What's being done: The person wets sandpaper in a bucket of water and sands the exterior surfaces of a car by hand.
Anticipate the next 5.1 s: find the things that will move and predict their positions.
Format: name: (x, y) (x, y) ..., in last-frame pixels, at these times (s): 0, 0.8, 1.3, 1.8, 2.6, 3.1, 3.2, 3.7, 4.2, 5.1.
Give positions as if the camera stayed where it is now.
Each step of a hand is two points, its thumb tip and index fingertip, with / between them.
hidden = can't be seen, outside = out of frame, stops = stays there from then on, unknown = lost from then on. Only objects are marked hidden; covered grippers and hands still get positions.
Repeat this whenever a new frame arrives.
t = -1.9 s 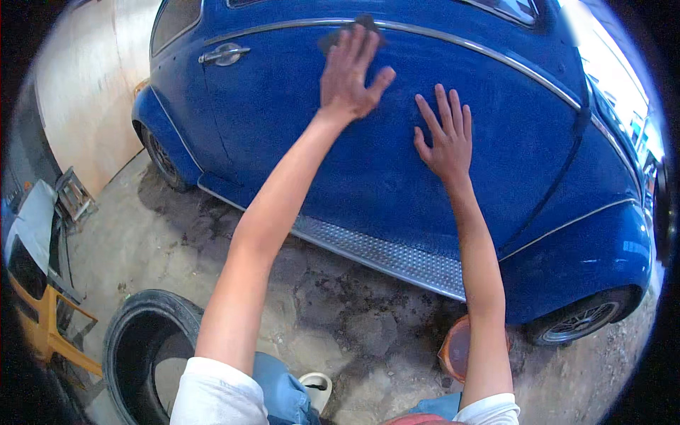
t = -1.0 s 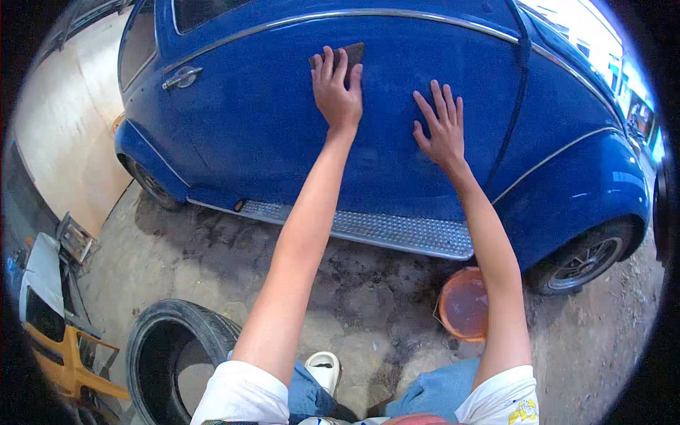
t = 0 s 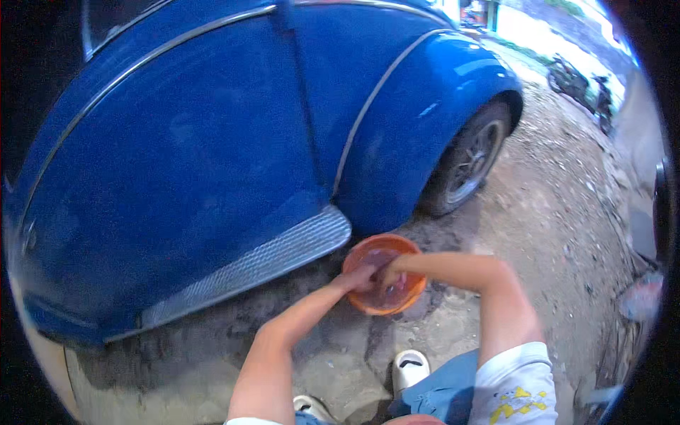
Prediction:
dark gray sandpaper piece: (377, 279) (373, 287) (358, 268) (277, 245) (122, 166) (164, 236) (142, 228) (137, 215) (160, 209) (200, 200)
left hand: (379, 281)/(385, 270) (371, 284)/(370, 279) (353, 271)/(354, 255) (276, 252)/(268, 244) (119, 173)/(113, 164) (199, 215)/(165, 190) (181, 212)/(148, 190) (154, 224)/(114, 217) (154, 188)/(125, 168) (219, 219)/(202, 190)
right hand: (414, 271)/(409, 265) (402, 288)/(395, 281) (373, 266)/(367, 259) (286, 240)/(293, 238) (193, 157)/(200, 154) (198, 163)/(195, 154) (207, 160)/(197, 146) (221, 160)/(202, 139) (216, 161)/(197, 141) (221, 161)/(206, 131)

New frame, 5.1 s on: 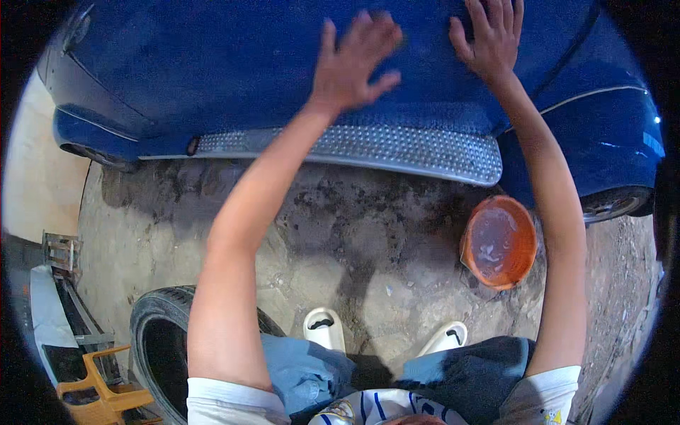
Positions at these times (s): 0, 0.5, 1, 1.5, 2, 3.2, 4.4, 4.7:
dark gray sandpaper piece: (387, 37) (253, 41) (207, 26) (211, 46) (215, 62) (220, 78) (223, 78) (225, 76)
left hand: (397, 73)/(398, 27) (300, 47)/(238, 28) (266, 25)/(196, 24) (210, 31)/(161, 35) (270, 78)/(222, 49) (267, 69)/(222, 60) (227, 64)/(206, 70) (227, 57)/(216, 61)
right hand: (457, 15)/outside (452, 15)/outside (405, 14)/outside (327, 17)/outside (317, 19)/outside (448, 98)/(419, 65) (459, 125)/(436, 94) (459, 130)/(437, 96)

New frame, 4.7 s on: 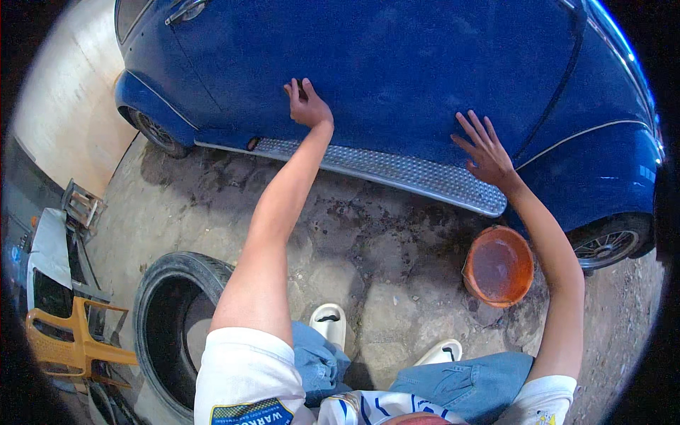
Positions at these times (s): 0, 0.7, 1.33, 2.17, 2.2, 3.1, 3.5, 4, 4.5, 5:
dark gray sandpaper piece: (300, 92) (301, 90) (295, 92) (451, 162) (453, 163) (442, 149) (452, 155) (486, 214) (492, 267) (489, 270)
left hand: (305, 78)/(294, 79) (300, 77)/(296, 81) (297, 88)/(289, 87) (449, 147)/(440, 143) (449, 146)/(440, 142) (444, 137)/(429, 129) (449, 144)/(437, 127) (484, 208)/(485, 187) (494, 275)/(501, 263) (480, 278)/(483, 273)
right hand: (470, 165)/(455, 136) (474, 165)/(455, 141) (472, 165)/(454, 144) (451, 166)/(452, 156) (454, 164)/(456, 155) (442, 153)/(442, 144) (457, 159)/(457, 143) (498, 205)/(492, 198) (488, 275)/(484, 268) (481, 283)/(479, 279)

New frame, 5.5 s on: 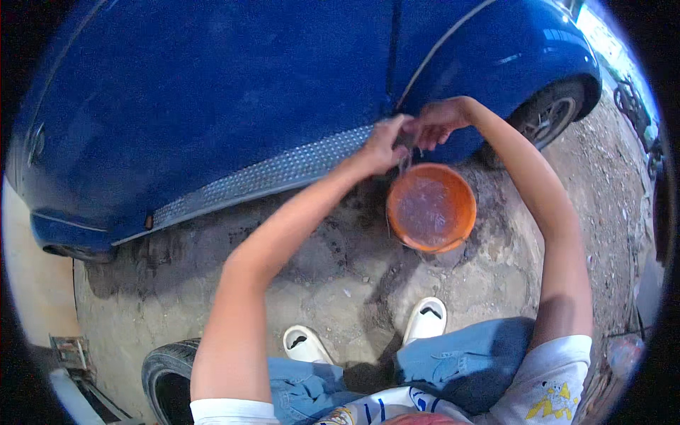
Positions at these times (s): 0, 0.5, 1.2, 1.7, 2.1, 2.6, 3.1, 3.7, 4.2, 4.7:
dark gray sandpaper piece: (406, 139) (229, 41) (210, 56) (257, 113) (242, 93) (246, 119) (282, 54) (270, 47) (270, 30) (265, 16)
left hand: (407, 151)/(408, 120) (213, 37)/(206, 27) (210, 51)/(187, 35) (252, 129)/(256, 102) (187, 93)/(163, 72) (209, 88)/(186, 65) (210, 89)/(185, 69) stops
right hand: (407, 139)/(421, 152) (315, 62)/(320, 65) (288, 8)/outside (310, 134)/(270, 120) (264, 87)/(231, 75) (274, 123)/(245, 121) (273, 47)/(255, 19) (279, 82)/(271, 47) (280, 72)/(276, 32) (277, 60)/(272, 20)

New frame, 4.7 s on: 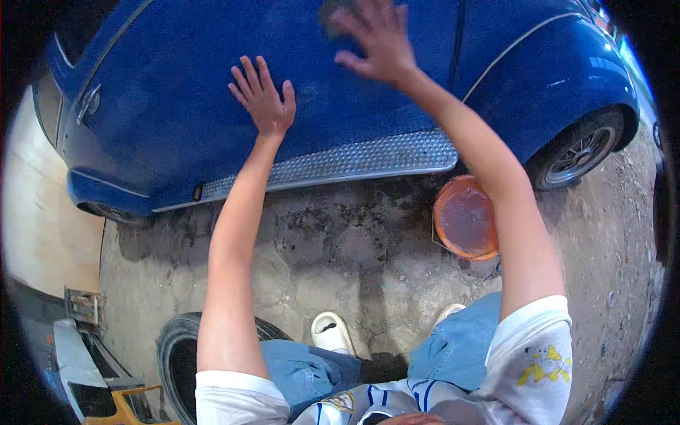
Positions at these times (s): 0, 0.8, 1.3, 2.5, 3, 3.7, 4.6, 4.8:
dark gray sandpaper piece: (340, 17) (362, 73) (379, 42) outside outside outside hidden hidden
right hand: (348, 59)/(347, 22) (362, 95)/(344, 64) (349, 68)/(337, 34) outside (277, 3)/outside (346, 15)/outside (477, 236)/(483, 229) (474, 235)/(473, 225)

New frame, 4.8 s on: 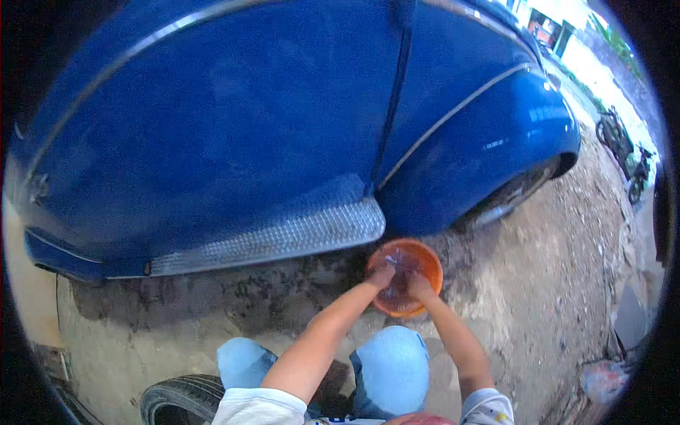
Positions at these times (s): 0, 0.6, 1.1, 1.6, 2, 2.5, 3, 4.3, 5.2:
dark gray sandpaper piece: hidden (464, 218) outside outside outside outside outside outside outside
left hand: (393, 270)/(394, 268) (354, 172)/(352, 163) outside outside outside (199, 35)/outside (191, 35)/outside (189, 37)/outside (180, 36)/outside
right hand: (408, 283)/(407, 273) (459, 203)/(468, 207) outside outside outside outside outside (283, 10)/outside (166, 2)/outside

